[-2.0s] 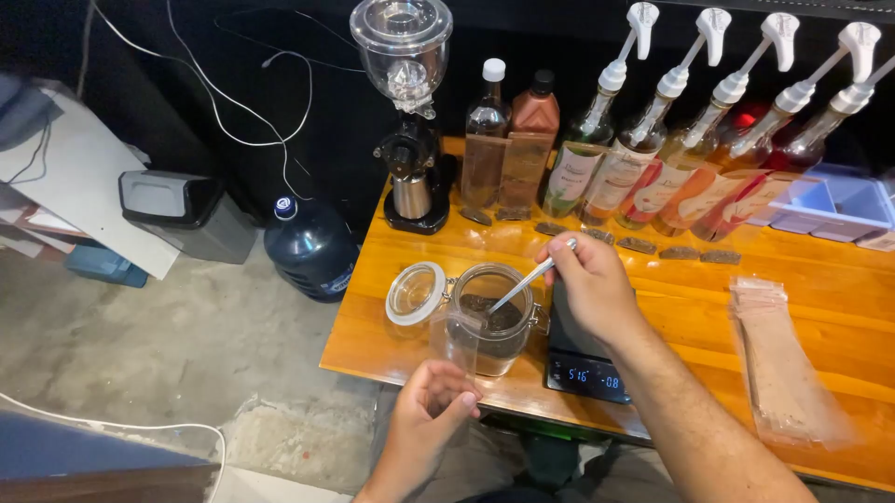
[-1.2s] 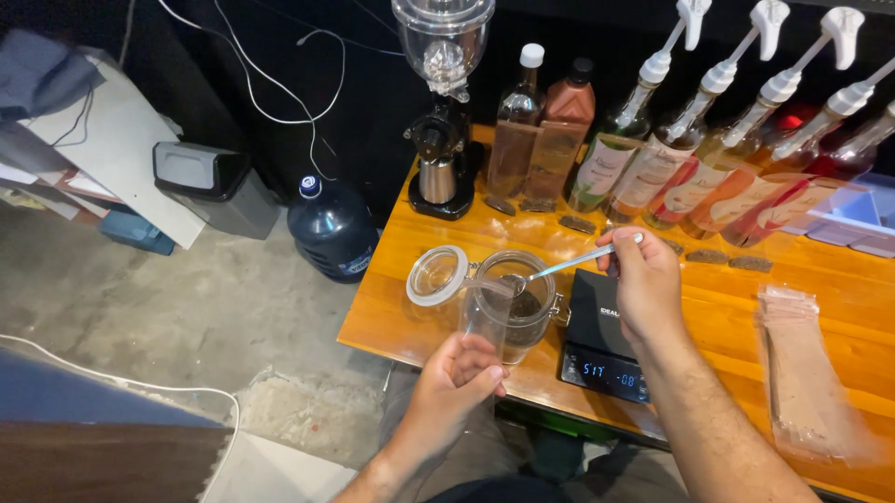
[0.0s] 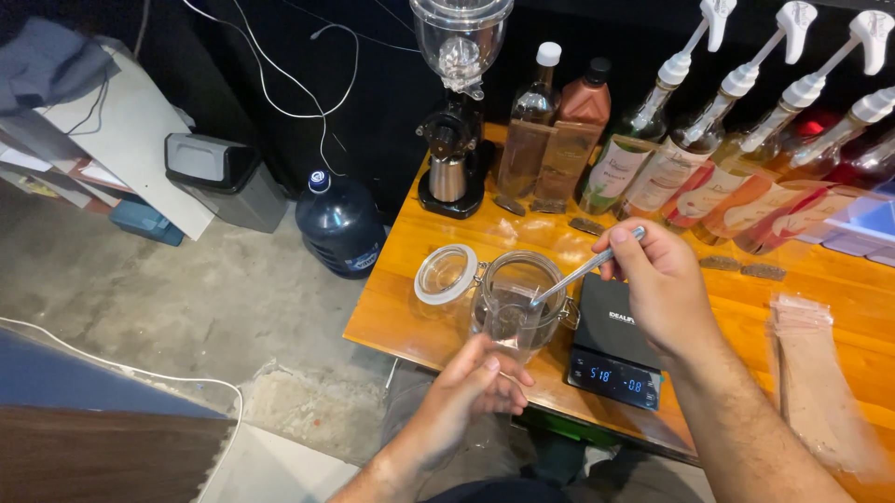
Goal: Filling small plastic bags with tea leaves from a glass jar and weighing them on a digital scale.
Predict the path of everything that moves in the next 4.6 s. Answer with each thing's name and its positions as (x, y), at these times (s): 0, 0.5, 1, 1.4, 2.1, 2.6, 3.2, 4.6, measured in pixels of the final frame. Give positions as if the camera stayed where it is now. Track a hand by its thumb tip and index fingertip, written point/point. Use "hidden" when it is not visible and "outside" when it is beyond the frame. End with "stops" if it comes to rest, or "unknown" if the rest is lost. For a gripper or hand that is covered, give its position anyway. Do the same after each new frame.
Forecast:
long metal spoon: (571, 278) (572, 276) (571, 277) (569, 277) (619, 247) (579, 268) (580, 260) (620, 249)
small clear plastic zip bag: (503, 356) (499, 374) (470, 361) (476, 364) (484, 367) stops
left hand: (497, 362)/(501, 361) (490, 357)/(525, 341) (459, 347)/(488, 324) (465, 350)/(493, 326) (473, 356)/(501, 330) stops
right hand: (615, 231)/(598, 249) (627, 226)/(608, 241) (525, 299)/(529, 312) (614, 245)/(596, 256) (691, 219)/(671, 223) (636, 223)/(616, 239) (626, 230)/(604, 239) (683, 220)/(666, 226)

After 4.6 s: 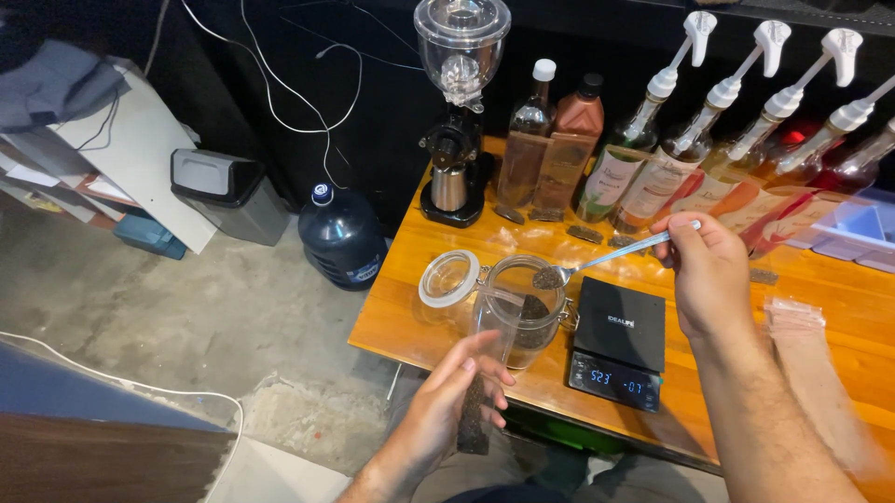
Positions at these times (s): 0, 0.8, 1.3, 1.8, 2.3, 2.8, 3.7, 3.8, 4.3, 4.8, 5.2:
long metal spoon: (615, 253) (579, 272) (580, 270) (580, 271) (583, 271) (595, 260) (540, 281) stops
small clear plastic zip bag: (485, 372) (489, 377) (489, 376) (489, 377) (490, 376) (480, 360) (678, 389) (706, 394) (839, 416) (828, 373) (840, 365)
left hand: (475, 361)/(500, 335) (480, 363)/(499, 339) (478, 364)/(496, 338) (479, 364)/(501, 343) (478, 363)/(495, 341) (463, 361)/(480, 324) (655, 435)/(669, 400) (668, 456)/(685, 433) (650, 449)/(662, 458) (559, 401)/(566, 393) (563, 403)/(575, 397)
right hand: (674, 224)/(658, 229) (627, 232)/(609, 246) (629, 232)/(609, 243) (630, 233)/(610, 245) (632, 231)/(613, 243) (650, 227)/(628, 240) (724, 390)/(716, 394) (756, 405)/(747, 404) (797, 418)/(789, 417) (830, 375)/(830, 375) (873, 369)/(874, 370)

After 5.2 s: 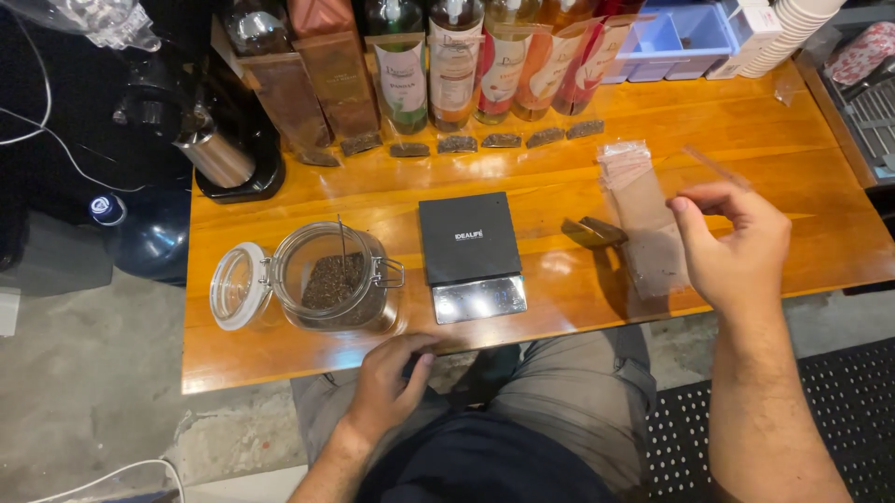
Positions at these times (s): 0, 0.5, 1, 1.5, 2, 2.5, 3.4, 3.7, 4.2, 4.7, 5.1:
small clear plastic zip bag: (657, 204) (673, 175) (625, 205) (495, 196) (497, 227) (497, 227) (497, 227) (497, 227) (537, 166) (614, 74) (599, 155)
right hand: (682, 200)/(682, 200) (684, 195)/(684, 198) (608, 221)/(608, 221) (480, 209)/(484, 201) (647, 185)/(661, 176) (614, 224)/(600, 234) (584, 238)/(582, 229) (548, 245)/(542, 226) (567, 164)/(568, 151) (646, 69)/(648, 61) (604, 167)/(626, 136)

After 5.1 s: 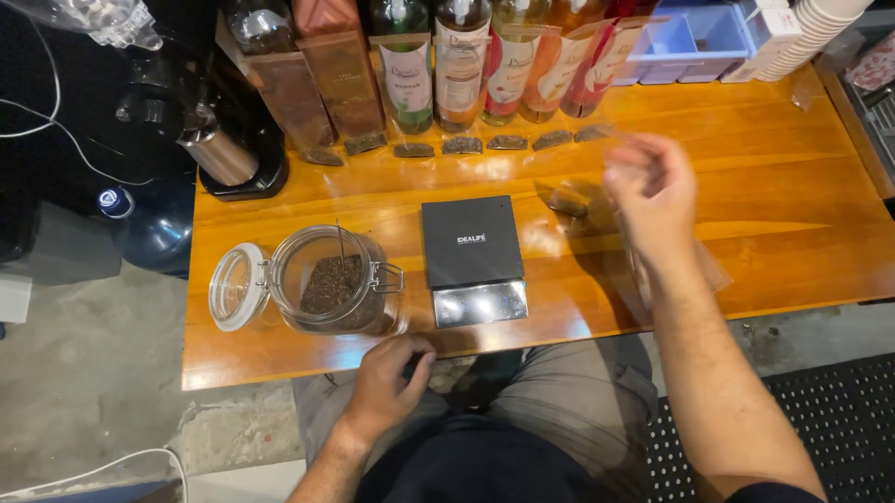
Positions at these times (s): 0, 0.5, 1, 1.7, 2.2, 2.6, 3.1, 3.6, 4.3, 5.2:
small clear plastic zip bag: (604, 161) (665, 126) (620, 125) (618, 82) (618, 83) (613, 83) stops
small clear plastic zip bag: hidden hidden hidden hidden hidden hidden hidden (663, 236) (694, 233) (389, 370)
left hand: (431, 355)/(431, 355) (430, 355)/(431, 356) (431, 356)/(433, 356) (431, 356)/(433, 357) (430, 354)/(432, 353) (430, 355)/(431, 356) (428, 355)/(429, 357) (427, 355)/(426, 357) (423, 359)/(424, 363) (367, 361)/(389, 342)
right hand: (609, 174)/(633, 142) (642, 146)/(644, 152) (627, 140)/(626, 141) (637, 97)/(629, 99) (641, 93)/(633, 93) (635, 100)/(659, 83) (695, 151)/(706, 133) (685, 268)/(716, 256) (742, 266)/(754, 275) (462, 397)/(469, 395)

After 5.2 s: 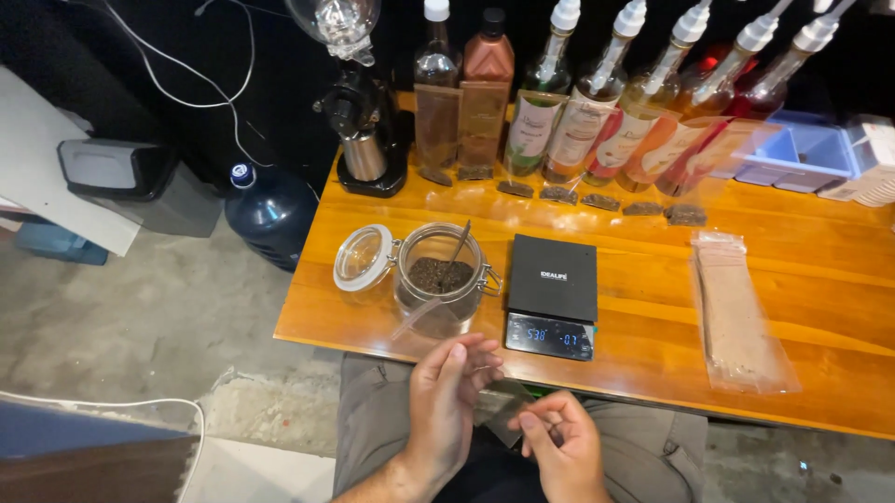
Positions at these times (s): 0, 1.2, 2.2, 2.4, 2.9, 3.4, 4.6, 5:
long metal spoon: (456, 253) (456, 253) (453, 257) (444, 256) (443, 248) (465, 250) (519, 211) (514, 207)
small clear plastic zip bag: (468, 366) (414, 383) (400, 369) (405, 360) (402, 363) (397, 354) (413, 352) (424, 360)
left hand: (461, 348)/(482, 338) (416, 369)/(410, 365) (419, 368)/(411, 384) (415, 365)/(401, 375) (412, 361)/(422, 368) (414, 364)/(396, 372) (437, 370)/(435, 367) (447, 365)/(442, 357)
right hand: (524, 414)/(530, 415) (488, 405)/(495, 410) (451, 245)/(454, 235) (430, 262)/(431, 257) (442, 230)/(438, 238) (475, 217)/(464, 232) (564, 175)/(550, 182) (558, 165)/(541, 176)

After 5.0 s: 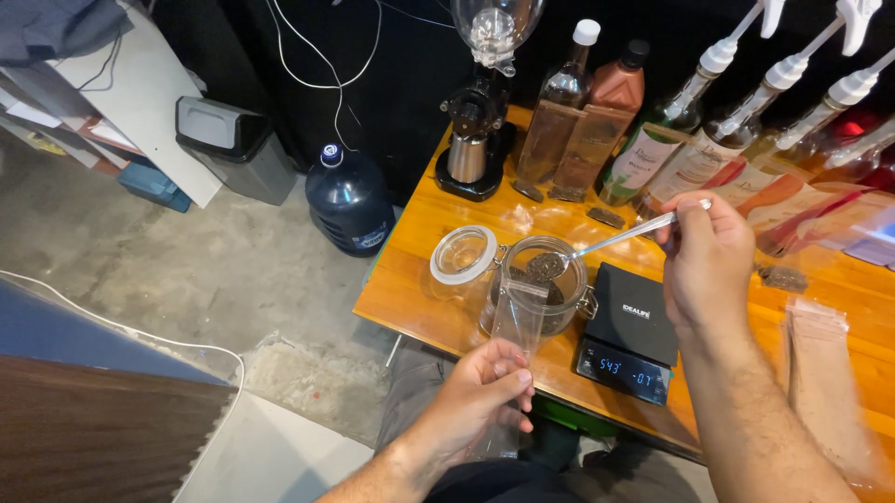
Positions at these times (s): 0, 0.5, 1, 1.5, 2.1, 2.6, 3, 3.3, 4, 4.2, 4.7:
long metal spoon: (621, 236) (600, 260) (563, 305) (561, 311) (577, 297) (586, 251) (563, 270) (600, 252) (622, 248) (618, 251) (616, 252)
small clear plastic zip bag: (509, 366) (509, 369) (513, 377) (513, 383) (516, 390) (492, 379) (485, 375) (490, 374) (497, 374) stops
left hand: (532, 376)/(527, 367) (533, 379)/(524, 371) (503, 353)/(546, 348) (504, 357)/(554, 355) (506, 365)/(557, 368) (477, 353)/(529, 355) (467, 346)/(519, 344) (474, 349)/(526, 346) (483, 349)/(532, 348) stops
right hand: (685, 204)/(666, 211) (659, 218)/(640, 228) (598, 246)/(583, 264) (601, 253)/(586, 268) (633, 240)/(613, 255) (635, 220)/(617, 225) (579, 246)/(563, 257) (651, 220)/(633, 229) (680, 220)/(663, 227) (677, 221)/(659, 229) (674, 220)/(655, 229)

